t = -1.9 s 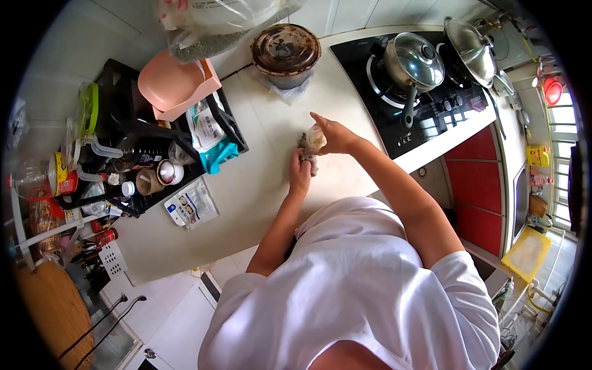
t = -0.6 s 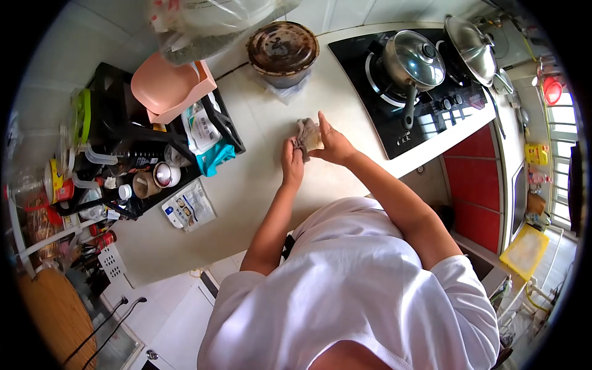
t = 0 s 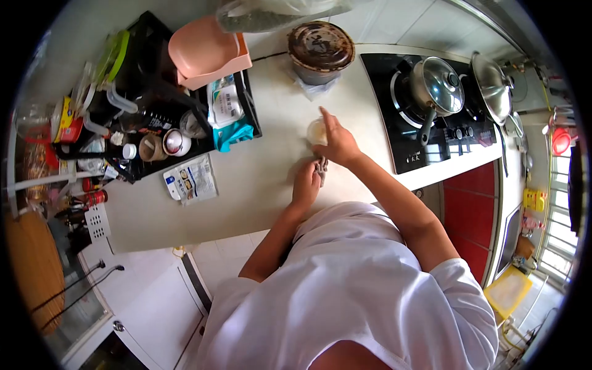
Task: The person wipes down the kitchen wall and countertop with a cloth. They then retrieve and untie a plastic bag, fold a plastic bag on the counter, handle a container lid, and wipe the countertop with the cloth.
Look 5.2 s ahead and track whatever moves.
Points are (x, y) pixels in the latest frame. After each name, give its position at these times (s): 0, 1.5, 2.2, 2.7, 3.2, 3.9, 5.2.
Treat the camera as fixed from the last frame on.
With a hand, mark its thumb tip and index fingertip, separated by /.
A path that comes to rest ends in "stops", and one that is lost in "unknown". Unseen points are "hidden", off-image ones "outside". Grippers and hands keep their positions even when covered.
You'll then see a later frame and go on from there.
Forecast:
gray cleaning cloth: (320, 168) (316, 143) (315, 143) (293, 94) (279, 64) (307, 55) (343, 63)
small clear seasoning cup: (317, 131) (246, 163) stops
brown-stained lidded tub with white handle: (320, 52) (320, 51) (349, 93) (364, 137) stops
clear plastic bag with purple print: (314, 89) (314, 89) (338, 130) (342, 165) hidden hidden hidden
left hand: (314, 171)/(319, 163) (306, 158)/(308, 143) (307, 160)/(308, 145) (291, 105)/(288, 92) (297, 77)/(282, 63) (306, 63)/(305, 56) (335, 73)/(343, 63)
right hand: (316, 150)/(323, 107) (336, 59)/(338, 64) (369, 114)/(375, 118) (387, 175)/(387, 170) (389, 177)/(414, 148) (390, 177)/(415, 138) (390, 176)/(414, 138)

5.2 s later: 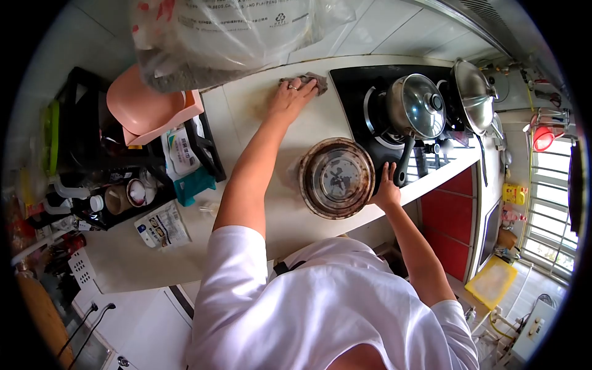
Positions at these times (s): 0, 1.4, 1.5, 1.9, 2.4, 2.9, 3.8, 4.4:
gray cleaning cloth: (311, 84) (256, 130) stops
brown-stained lidded tub with white handle: (337, 179) (337, 177) (337, 178) (334, 176) (335, 181) (332, 196) (334, 141) (324, 131)
clear plastic bag with purple print: hidden (313, 212) (314, 213) (318, 214) (318, 214) (314, 199) (289, 197) (289, 190)
left hand: (301, 97)/(311, 84) (310, 185)/(302, 198) (308, 186)/(308, 192) (306, 186)/(308, 182) (304, 187)/(306, 184) (293, 179)/(280, 169) (270, 215)/(246, 206) (290, 228)/(292, 219)
right hand: (364, 203)/(389, 161) (380, 177)/(364, 176) (380, 178)/(368, 177) (368, 186)/(378, 170) (356, 198)/(367, 185) (345, 193)/(350, 191) (354, 120)/(353, 115) (333, 111)/(335, 109)

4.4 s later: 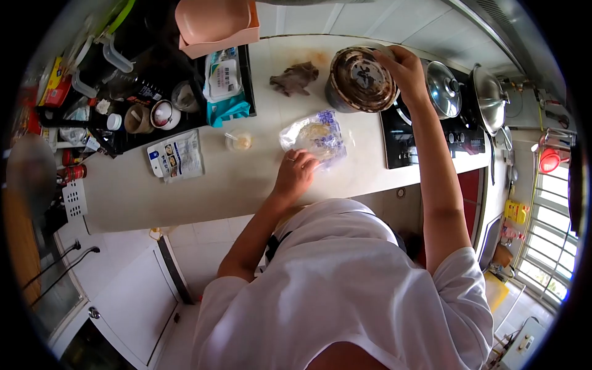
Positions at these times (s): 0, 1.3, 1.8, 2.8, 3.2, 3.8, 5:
brown-stained lidded tub with white handle: (361, 80) (361, 82) (361, 82) (361, 82) (361, 82) (363, 80) (362, 141)
clear plastic bag with purple print: (314, 139) (372, 159) (403, 180) (401, 196) (362, 176) (308, 141) (316, 121)
left hand: (311, 172)/(316, 161) (335, 180)/(339, 162) (373, 195)/(383, 183) (361, 191)/(356, 168) (341, 178)/(337, 164) (292, 145)/(289, 135) (306, 142)/(302, 128)
right hand: (376, 53)/(376, 56) (391, 185)/(407, 173) (400, 189)/(392, 184) (403, 203)/(398, 189) (359, 194)/(359, 181) (388, 78)/(401, 61) (379, 129)/(378, 135)

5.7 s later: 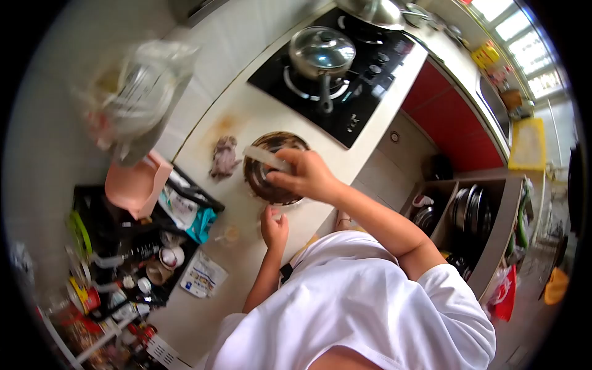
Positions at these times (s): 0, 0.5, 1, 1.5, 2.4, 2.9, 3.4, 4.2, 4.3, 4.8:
left hand: (285, 216)/(273, 204) (299, 219)/(293, 206) (407, 257)/(402, 257) (469, 312)/(475, 317) (460, 333)/(463, 330) (465, 335)/(469, 338) (497, 307)/(504, 306) (507, 292)/(517, 291) (509, 280)/(518, 279) (468, 291)/(474, 291)
right hand: (270, 178)/(273, 165) (348, 205)/(364, 171) (443, 291)/(446, 283) (440, 346)/(435, 345) (439, 359)/(437, 359) outside outside (446, 354)/(450, 352) (448, 356)/(452, 355) (386, 346)/(389, 344)

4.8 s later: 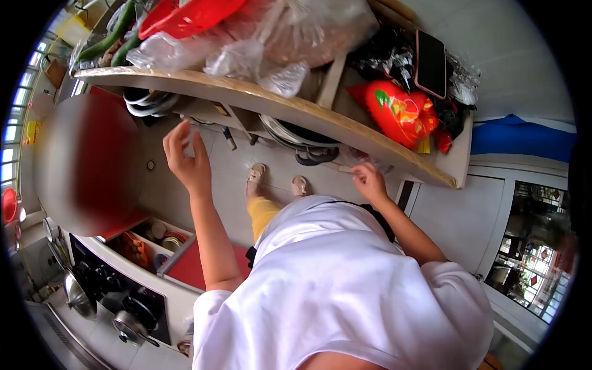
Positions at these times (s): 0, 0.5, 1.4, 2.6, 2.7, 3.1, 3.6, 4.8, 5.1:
translucent plastic bag with red and white contents: (361, 159) (359, 153) (281, 220) (298, 251) (295, 257) (279, 275) (279, 273) (288, 248) (289, 245)
left hand: (195, 133)/(188, 122) (255, 213)/(254, 204) (285, 251)/(277, 241) (296, 261)/(279, 260) (297, 270)/(287, 271) (283, 282)/(278, 281) (286, 278)/(279, 277) (288, 261)/(284, 255) (266, 267)/(264, 262)
right hand: (354, 178)/(353, 170) (369, 153)/(379, 146) (301, 214)/(297, 210) (305, 271)/(308, 266) (309, 266)/(313, 261) (297, 279)/(285, 275) (288, 275)/(289, 271) (298, 260)/(291, 251) (315, 236)/(309, 231)

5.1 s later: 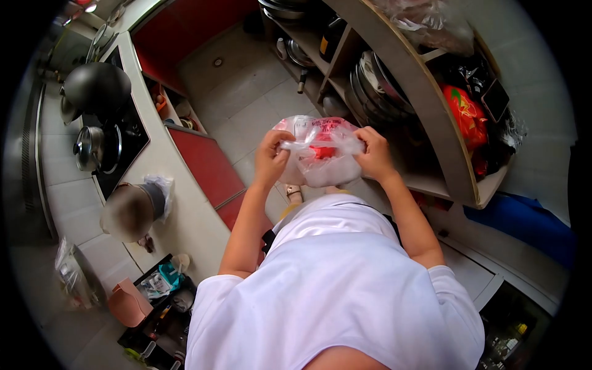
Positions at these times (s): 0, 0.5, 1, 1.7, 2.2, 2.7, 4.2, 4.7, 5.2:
translucent plastic bag with red and white contents: (319, 150) (324, 148) (329, 141) (330, 147) (305, 156) (288, 166) (327, 153) (323, 158) (352, 163)
left hand: (287, 149)/(291, 140) (291, 147)/(288, 141) (286, 165)/(295, 156) (298, 137)/(310, 141) (332, 162)/(296, 117) (311, 160)/(309, 162) (328, 160)/(327, 163) (338, 190)/(343, 186) (343, 165)/(344, 162)
right hand: (355, 148)/(353, 141) (360, 141)/(359, 135) (382, 131)/(378, 129) (367, 134)/(364, 130) (330, 133)/(333, 139) (318, 157)/(318, 153) (329, 148)/(330, 142) (344, 160)/(334, 161) (355, 167)/(347, 168)

